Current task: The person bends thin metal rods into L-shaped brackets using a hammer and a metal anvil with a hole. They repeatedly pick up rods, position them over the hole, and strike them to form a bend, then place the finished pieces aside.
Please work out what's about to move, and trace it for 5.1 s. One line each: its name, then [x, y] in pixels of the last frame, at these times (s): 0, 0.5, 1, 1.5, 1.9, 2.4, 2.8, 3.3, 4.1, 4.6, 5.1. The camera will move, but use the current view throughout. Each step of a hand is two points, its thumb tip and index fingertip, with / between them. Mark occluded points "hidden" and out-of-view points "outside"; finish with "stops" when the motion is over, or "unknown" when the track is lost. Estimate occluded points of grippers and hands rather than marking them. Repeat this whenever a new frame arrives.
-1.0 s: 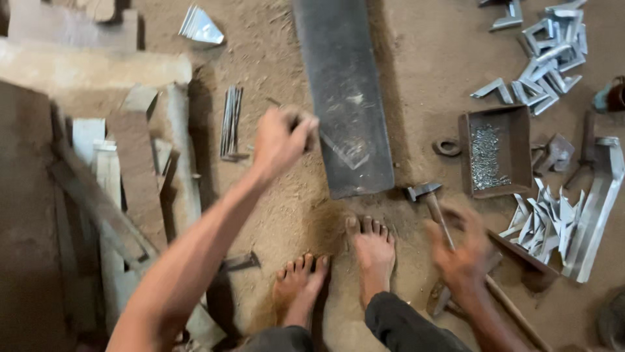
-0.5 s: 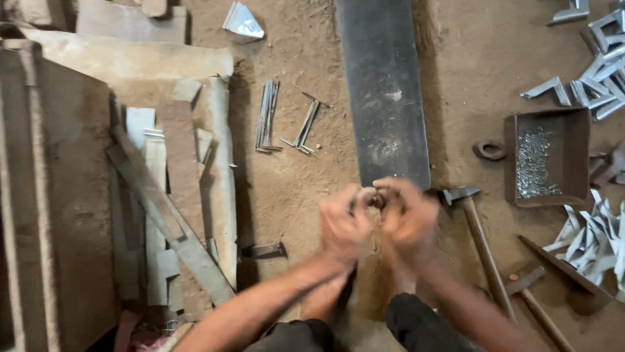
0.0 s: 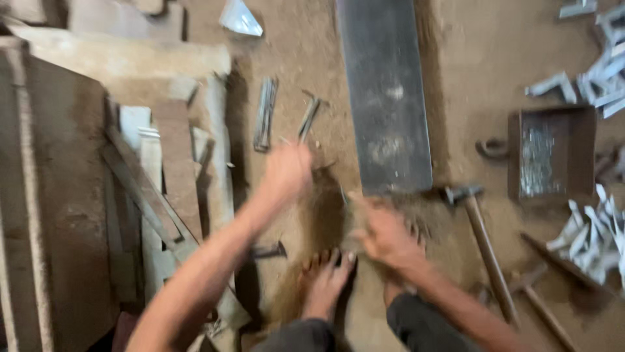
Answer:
wooden-handled steel hammer: [482, 240] [481, 242] [452, 190] [447, 200] [442, 201] [565, 220] [467, 230] [489, 242] [489, 242] [489, 242] [505, 230]
thin bent metal rod: [355, 197] [334, 196] stops
thin bent metal rod: [309, 118] [336, 112] [390, 124] [396, 149] [402, 157] [403, 154] [404, 158] [404, 163] [361, 232] [324, 190] [324, 190]
thin bent metal rod: [311, 117] [311, 117] [311, 117] [311, 117] [311, 117] [311, 117] [311, 117] [311, 117] [311, 117] [311, 121] [397, 137]
left hand: [301, 164]/[298, 159] [313, 78]/[327, 86] [379, 89]/[362, 74] [390, 119]/[381, 100] [396, 128]/[383, 109] [396, 124]/[384, 110] [402, 126]/[388, 109] [397, 153]/[394, 148] [345, 243]/[359, 226] [291, 130]/[302, 126] [388, 122]/[388, 126]
right hand: [359, 239]/[359, 204] [478, 258]/[499, 247] [454, 234]/[448, 243] [451, 244]/[453, 253] [449, 249]/[448, 268] [517, 275]/[511, 286] [460, 266]/[463, 285] [412, 212]/[429, 179] [374, 231]/[372, 229] [462, 232]/[480, 209] [494, 265]/[490, 270]

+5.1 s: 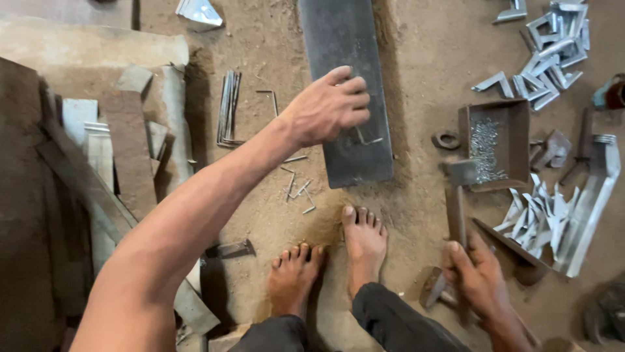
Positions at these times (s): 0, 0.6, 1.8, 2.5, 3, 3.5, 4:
wooden-handled steel hammer: [458, 217] [397, 164] [424, 225] [424, 225] [435, 224] [385, 172] [390, 172]
thin bent metal rod: [357, 130] [355, 115] [359, 172] hidden hidden hidden hidden
thin bent metal rod: [275, 106] [275, 106] hidden [263, 112] [329, 116] [336, 116] [332, 107]
left hand: [350, 117]/[350, 121] [341, 88]/[329, 78] [328, 177]/[334, 174] [263, 130]/[277, 112] [310, 92]/[334, 102] [330, 89]/[326, 81] [334, 88]/[323, 79]
right hand: [450, 250]/[447, 255] [407, 210]/[411, 218] [369, 182]/[356, 169] [342, 218]/[346, 193] [438, 247]/[432, 257] [381, 200]/[394, 204] [394, 217]/[406, 223]

